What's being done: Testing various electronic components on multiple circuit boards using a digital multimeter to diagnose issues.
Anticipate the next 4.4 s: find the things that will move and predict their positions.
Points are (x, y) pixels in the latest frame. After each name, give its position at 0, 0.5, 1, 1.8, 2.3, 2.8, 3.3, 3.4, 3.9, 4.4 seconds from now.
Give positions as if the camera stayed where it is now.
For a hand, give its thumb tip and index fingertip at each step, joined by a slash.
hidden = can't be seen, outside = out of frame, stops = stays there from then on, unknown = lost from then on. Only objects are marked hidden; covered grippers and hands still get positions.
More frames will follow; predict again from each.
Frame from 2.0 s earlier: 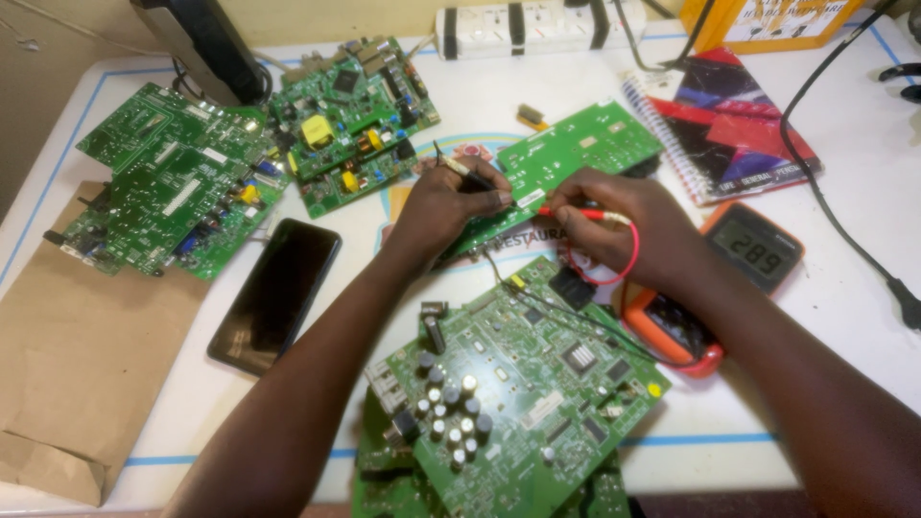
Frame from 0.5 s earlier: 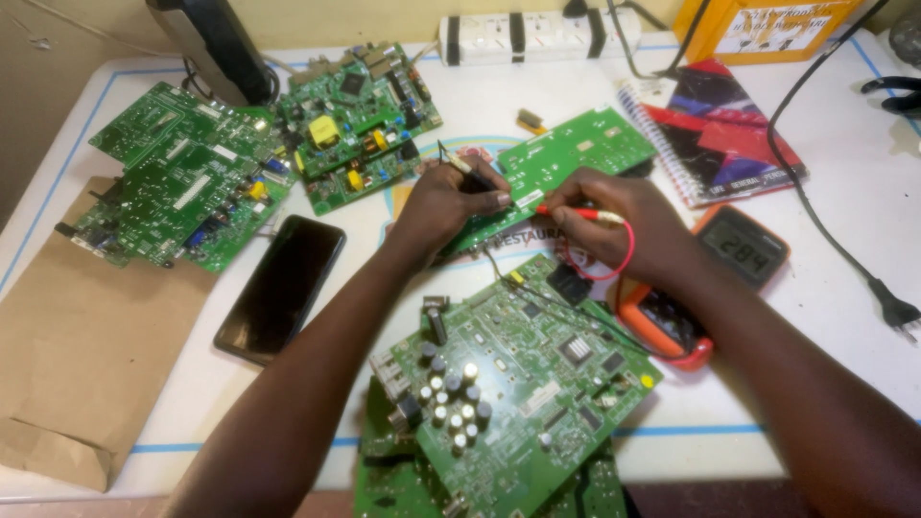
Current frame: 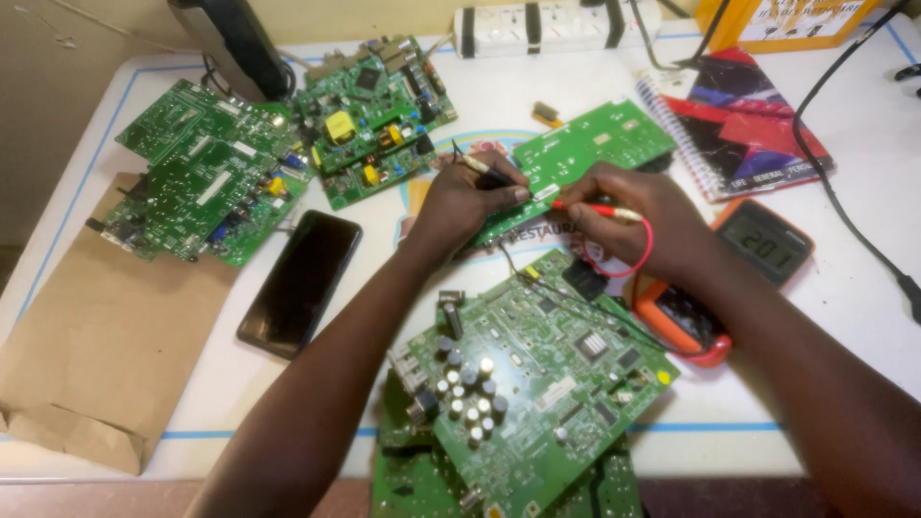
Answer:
long narrow green circuit board: (576, 160) (572, 160) (565, 172) (567, 174) (564, 171) (561, 173) (555, 160) (556, 158) (539, 151) (543, 149)
black multimeter probe: (486, 170) (467, 171) (446, 179) (445, 180) (446, 181) (451, 181) (448, 177) (446, 177) (437, 172) (457, 180)
red multimeter probe: (596, 210) (592, 205) (582, 212) (568, 224) (565, 235) (535, 245) (541, 235) (538, 235) (536, 221) (555, 230)
left hand: (532, 195)/(527, 180) (512, 192)/(510, 179) (491, 197)/(488, 184) (493, 215)/(490, 198) (492, 206)/(489, 191) (494, 202)/(486, 201) (492, 198)/(486, 197) (486, 198)/(484, 197) (483, 189)/(471, 181) (497, 189)/(493, 190)
right hand: (568, 213)/(570, 205) (565, 211)/(563, 198) (556, 222)/(554, 209) (558, 240)/(547, 225) (555, 246)/(544, 231) (554, 281)/(528, 263) (581, 277)/(522, 246) (559, 283)/(516, 252) (557, 248)/(522, 231) (547, 247)/(536, 234)

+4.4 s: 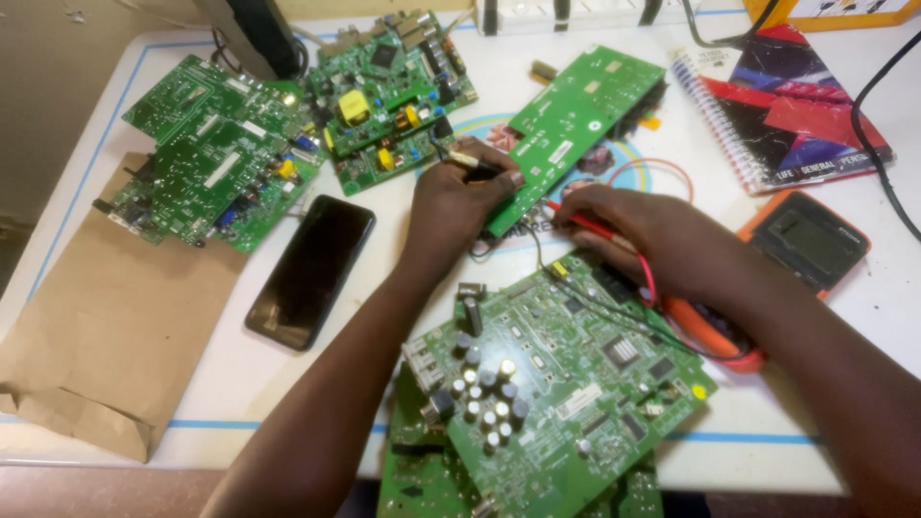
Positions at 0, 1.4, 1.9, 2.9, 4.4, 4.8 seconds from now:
red multimeter probe: (583, 222) (591, 231) (591, 232) (587, 231) (563, 228) (562, 226)
right hand: (573, 240)/(560, 226) (575, 248)/(561, 232) (575, 250)/(558, 228) (578, 247)/(556, 218) (576, 265)/(540, 229) (576, 266)/(537, 231)

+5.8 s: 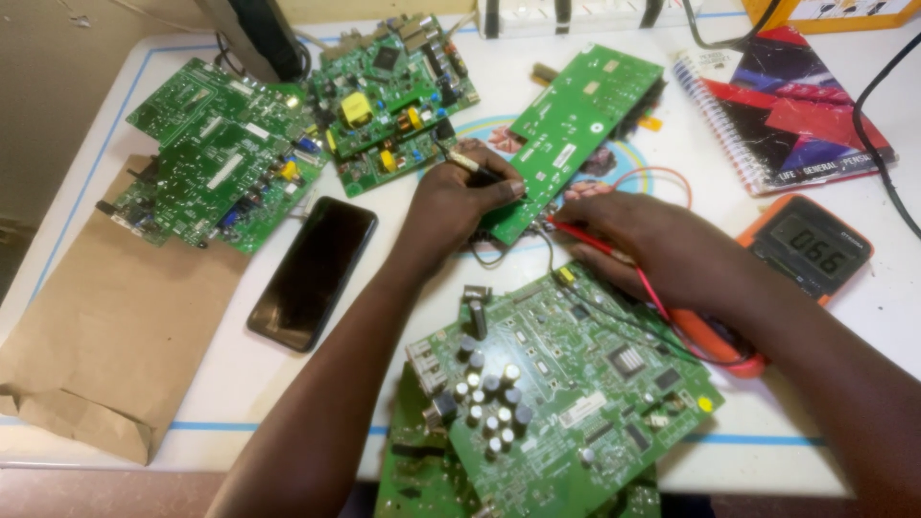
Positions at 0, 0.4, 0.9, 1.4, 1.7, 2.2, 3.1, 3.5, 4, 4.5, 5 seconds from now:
black multimeter probe: (478, 168) (481, 171) (483, 171) (477, 166) (467, 166) (468, 168) (478, 168) (480, 168) (480, 168) (477, 165) (440, 154)
left hand: (521, 189)/(517, 190) (522, 194)/(520, 179) (525, 194)/(522, 180) (523, 189)/(520, 177) (520, 193)/(519, 179) (516, 197)/(515, 183) (523, 193)/(523, 179) (528, 192)/(522, 179) (531, 193)/(525, 178) (525, 189)/(520, 177) (476, 166)/(484, 160)
right hand: (575, 251)/(556, 217) (574, 257)/(556, 217) (579, 256)/(561, 218) (582, 266)/(558, 226) (584, 264)/(553, 229) (586, 269)/(556, 260) (575, 261)/(548, 240) (575, 262)/(551, 243) (575, 261)/(551, 244) (579, 262)/(548, 244) (583, 234)/(557, 225)

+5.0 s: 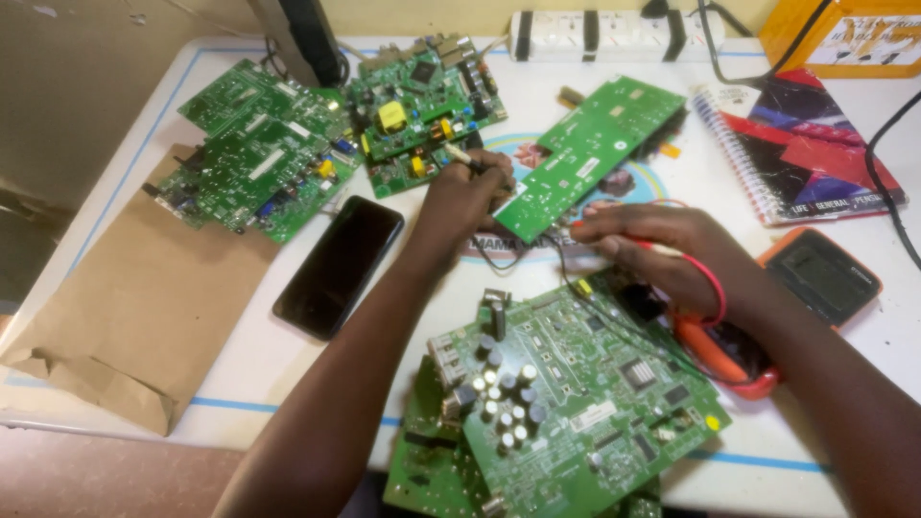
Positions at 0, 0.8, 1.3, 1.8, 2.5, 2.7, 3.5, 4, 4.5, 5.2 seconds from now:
long narrow green circuit board: (591, 154) (607, 129) (643, 171) (652, 162) (767, 133) (759, 130) (745, 137) stops
black multimeter probe: (471, 163) (476, 172) (508, 179) (490, 174) (494, 184) (496, 185) (461, 175) (440, 170) (436, 151) (490, 181)
red multimeter probe: (619, 236) (695, 199) (695, 199) (695, 199) (695, 199) (695, 199) (755, 252) (696, 240) (678, 206) (656, 215)
small square green circuit board: (417, 101) (417, 101) (417, 101) (417, 101) (417, 101) (417, 101) (414, 100) (421, 97) (563, 139) (573, 202)
left hand: (504, 175)/(511, 171) (525, 191)/(538, 158) (528, 216)/(548, 232) (517, 188)/(553, 202) (536, 190)/(551, 205) (535, 194)/(551, 208) (443, 186)/(443, 105) (415, 132)/(442, 109) (480, 135)/(489, 108) (518, 197)/(519, 229)
right hand: (604, 246)/(580, 235) (745, 173)/(710, 118) (731, 148)/(774, 99) (774, 132)/(825, 78) (891, 99)/(907, 100) (862, 139)/(878, 127) (769, 252)/(754, 229) (711, 208)/(709, 208) (676, 211)/(645, 171) (666, 214)/(652, 203)

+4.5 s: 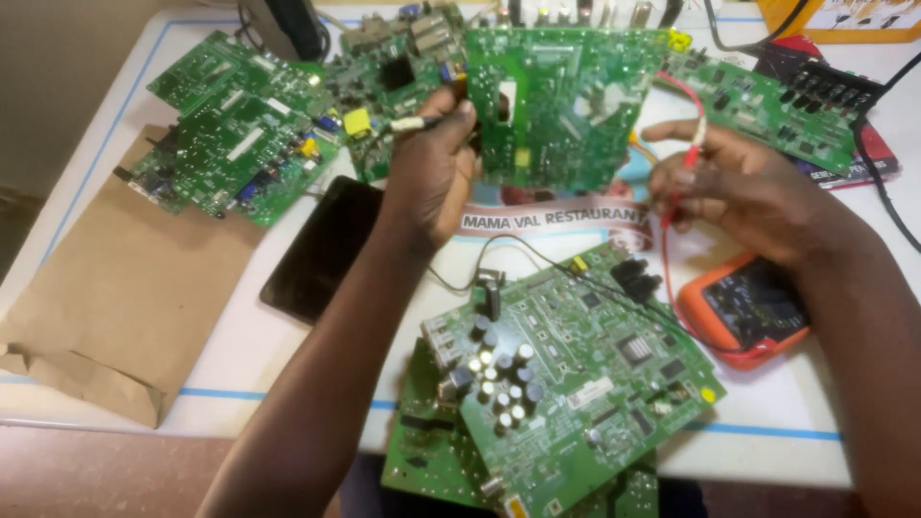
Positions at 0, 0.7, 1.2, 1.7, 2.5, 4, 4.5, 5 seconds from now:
black multimeter probe: (426, 124) (483, 155) (459, 147) (475, 133) (434, 122) (524, 173) (527, 183) (535, 187)
red multimeter probe: (685, 170) (661, 180) (678, 177) (673, 178) (704, 153) (655, 177) (668, 196) (672, 198)
small square green circuit board: (558, 109) (569, 175) (576, 177) (576, 171) (542, 162) (581, 159) stops
left hand: (472, 106)/(480, 77) (513, 171)/(514, 205) (515, 181)/(513, 181) (537, 154)/(547, 160) (490, 145)/(470, 149) (563, 182)/(556, 169) (568, 215)/(563, 205) (577, 222)/(574, 203)
right hand: (675, 181)/(642, 141) (664, 184)/(649, 174) (661, 187)/(657, 180) (672, 171)/(663, 164) (687, 160)/(668, 166) (635, 186)/(622, 188) (640, 197)/(634, 207) (637, 206)/(636, 203)

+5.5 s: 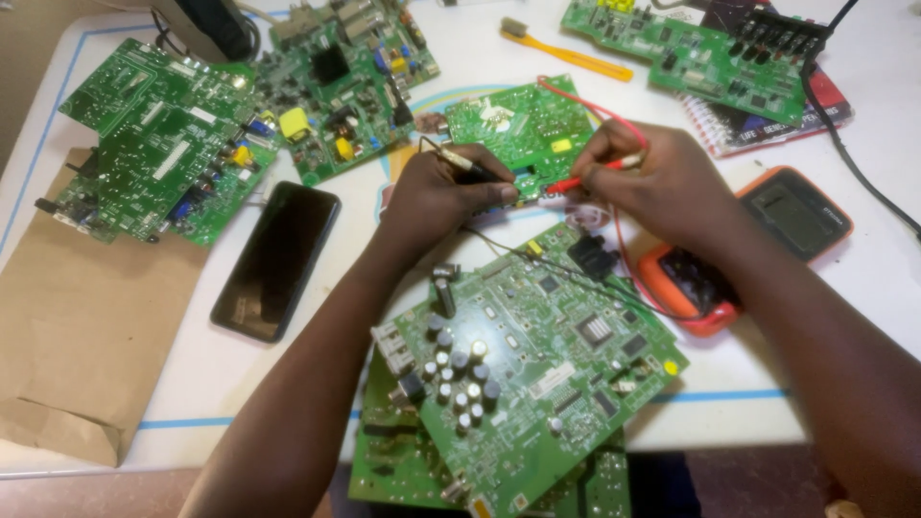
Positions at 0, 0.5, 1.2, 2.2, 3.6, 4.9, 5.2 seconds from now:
black multimeter probe: (472, 168) (472, 167) (470, 162) (471, 162) (462, 158) (435, 149) (434, 147)
red multimeter probe: (590, 176) (590, 175) (592, 162) (586, 165) (578, 180) (570, 180) (562, 186)
left hand: (518, 196)/(514, 177) (518, 193)/(513, 176) (518, 183)/(513, 168) (514, 183)/(510, 168) (507, 184)/(505, 170) (480, 182)/(481, 166) (477, 180)/(479, 166)
right hand: (577, 190)/(575, 183) (575, 188)/(573, 180) (587, 165)/(582, 166) (578, 170)/(574, 172) (565, 186)/(564, 177) (560, 198)/(553, 185) (559, 210)/(549, 193)

